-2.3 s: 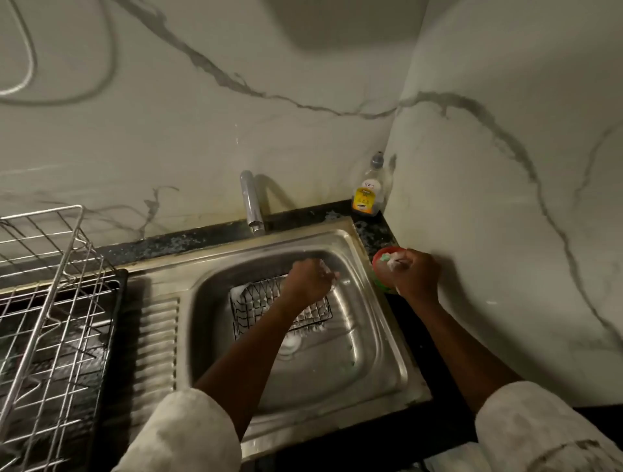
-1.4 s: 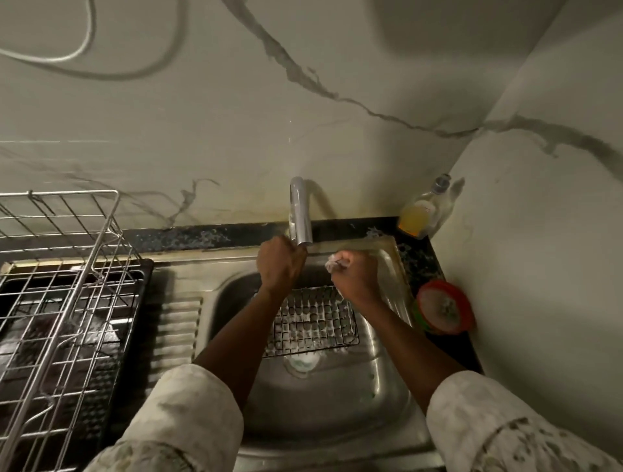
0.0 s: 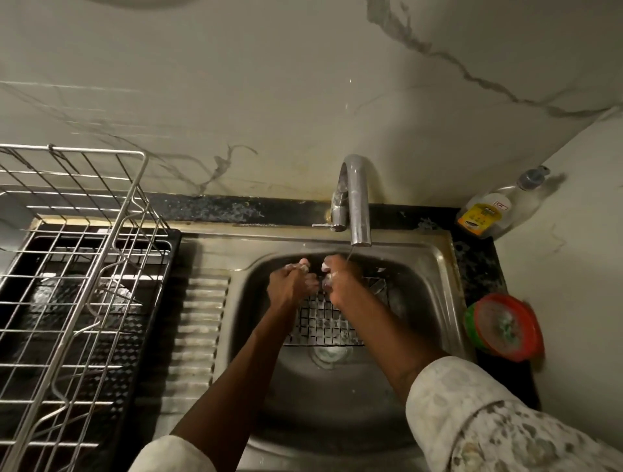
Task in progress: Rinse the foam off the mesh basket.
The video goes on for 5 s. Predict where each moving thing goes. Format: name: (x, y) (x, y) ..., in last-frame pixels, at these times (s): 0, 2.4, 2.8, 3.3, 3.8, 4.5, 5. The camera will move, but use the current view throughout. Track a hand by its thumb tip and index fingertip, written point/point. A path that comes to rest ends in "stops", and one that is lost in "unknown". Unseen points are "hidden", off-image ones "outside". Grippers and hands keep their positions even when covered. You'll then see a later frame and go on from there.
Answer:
black wire mesh basket: (333, 312) (332, 310) (342, 321) (376, 335) (370, 351) (339, 351) (350, 350)
left hand: (306, 264)/(315, 270) (301, 277)/(299, 278) (295, 299)/(297, 310) (331, 293)/(329, 308) (335, 290)/(336, 298) (322, 292)/(326, 286) (337, 290)/(333, 291)
right hand: (322, 264)/(318, 267) (344, 283)/(339, 274) (353, 290)/(350, 292) (350, 288)/(345, 290) (344, 286)/(345, 289) (361, 293)/(357, 297) (361, 287)/(360, 300)

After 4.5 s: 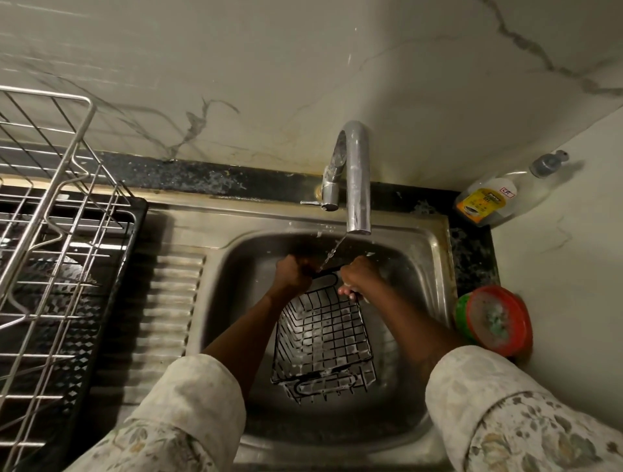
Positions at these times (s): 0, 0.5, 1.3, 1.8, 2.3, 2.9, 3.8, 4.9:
black wire mesh basket: (322, 336) (333, 335) (346, 316) (319, 316) (309, 311) (307, 318) (304, 324) (313, 344)
left hand: (307, 274)/(312, 268) (324, 272)/(319, 273) (296, 284)/(296, 289) (268, 288)/(264, 291) (302, 274)/(305, 271) (295, 280)/(299, 280) (307, 273)/(310, 278) (292, 286)/(288, 296)
right hand: (349, 277)/(344, 282) (349, 271)/(348, 284) (306, 268)/(300, 265) (308, 281)/(307, 287) (313, 274)/(303, 279) (330, 267)/(323, 271) (322, 266)/(317, 269) (309, 278)/(303, 278)

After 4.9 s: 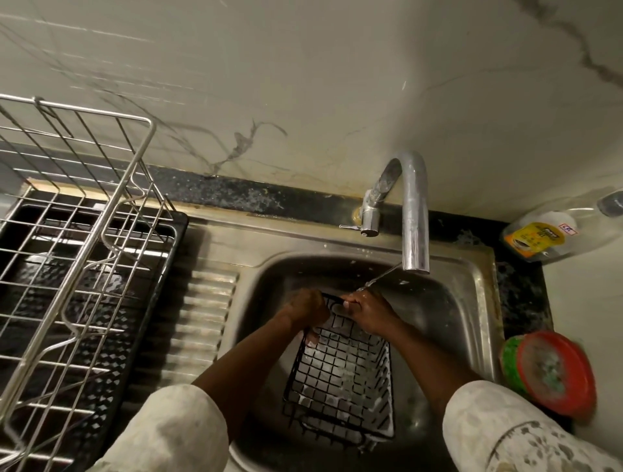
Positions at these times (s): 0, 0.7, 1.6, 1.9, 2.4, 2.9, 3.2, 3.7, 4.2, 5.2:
black wire mesh basket: (341, 375) (346, 361) (343, 367) (352, 369) (373, 364) (377, 369) (363, 348) (345, 339) (357, 337) (339, 338)
left hand: (320, 310)/(317, 320) (319, 294)/(317, 293) (309, 301)/(306, 304) (328, 299)/(324, 300) (335, 301)/(331, 308) (330, 311)/(328, 320) (313, 304)/(310, 311) (311, 300)/(307, 304) (318, 294)/(319, 295) (314, 301)/(314, 302)
right hand: (339, 302)/(332, 301) (354, 300)/(353, 298) (336, 299)/(327, 290) (346, 294)/(343, 284) (343, 292)/(337, 289) (345, 300)/(336, 296) (329, 292)/(323, 296) (340, 296)/(334, 298) (332, 297)/(328, 307) (341, 296)/(339, 297)

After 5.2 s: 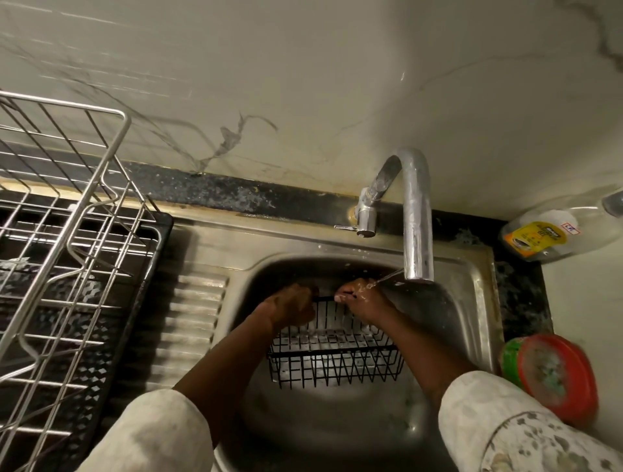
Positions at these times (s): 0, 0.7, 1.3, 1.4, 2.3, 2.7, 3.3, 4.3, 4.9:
black wire mesh basket: (335, 342) (327, 347) (321, 360) (321, 363) (329, 378) (369, 382) (335, 360) (357, 379) (363, 354)
left hand: (308, 303)/(309, 303) (317, 301)/(312, 306) (314, 306)/(313, 312) (317, 306)/(315, 312) (324, 307)/(315, 311) (322, 312)/(321, 316) (313, 291)/(310, 290) (332, 305)/(321, 312) (315, 303)/(312, 304)
right hand: (336, 297)/(334, 299) (344, 300)/(343, 298) (345, 297)/(343, 298) (346, 296)/(343, 295) (337, 306)/(326, 300) (340, 302)/(333, 299) (337, 289)/(329, 283) (343, 301)/(338, 294) (341, 291)/(338, 289)

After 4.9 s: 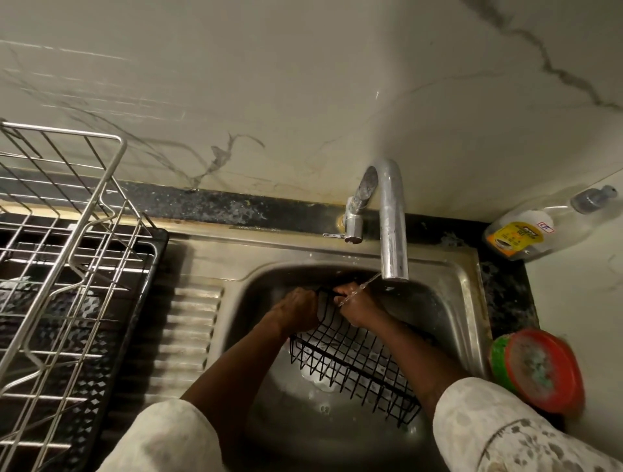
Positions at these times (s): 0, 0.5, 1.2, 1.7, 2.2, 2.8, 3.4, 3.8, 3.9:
black wire mesh basket: (358, 358) (354, 352) (350, 327) (349, 331) (359, 328) (352, 329) (349, 327) (346, 335) (348, 337)
left hand: (309, 310)/(307, 312) (307, 304)/(304, 313) (300, 292)/(301, 304) (309, 294)/(299, 296) (324, 287)/(317, 296) (313, 291)/(304, 301) (309, 291)/(302, 305) (299, 303)/(294, 324) (300, 304)/(294, 326)
right hand: (335, 297)/(332, 295) (329, 298)/(330, 300) (338, 300)/(338, 298) (305, 298)/(335, 294) (315, 282)/(336, 287) (327, 293)/(351, 302) (329, 296)/(353, 309) (327, 301)/(345, 312) (332, 301)/(356, 297)

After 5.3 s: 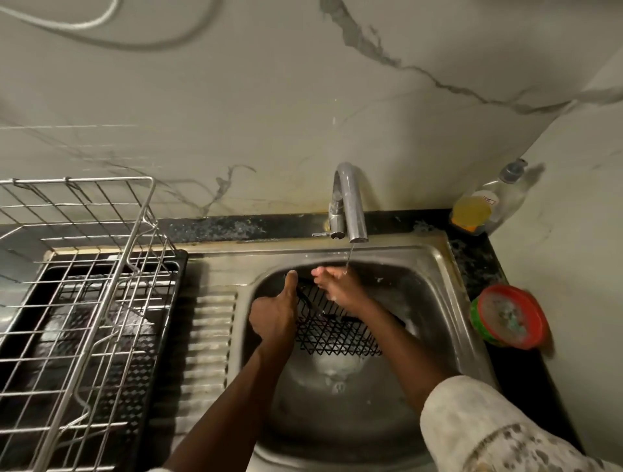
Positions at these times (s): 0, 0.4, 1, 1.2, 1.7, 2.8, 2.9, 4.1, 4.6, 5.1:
black wire mesh basket: (343, 321) (351, 302) (347, 295) (354, 290) (367, 289) (355, 296) (343, 294) (331, 287) (340, 296) (332, 302)
left hand: (286, 271)/(285, 305) (298, 272)/(296, 293) (339, 239)/(339, 265) (353, 247)/(354, 260) (345, 249)/(342, 257) (356, 250)/(349, 270) (337, 238)/(326, 270) (292, 234)/(297, 264) (316, 244)/(311, 275) (292, 254)/(295, 279)
right hand: (319, 267)/(313, 277) (326, 253)/(336, 276) (339, 231)/(350, 240) (354, 221)/(359, 234) (379, 218)/(389, 251) (362, 232)/(361, 253) (348, 233)/(347, 251) (343, 240)/(341, 271) (334, 252)/(337, 278) (339, 257)/(347, 280)

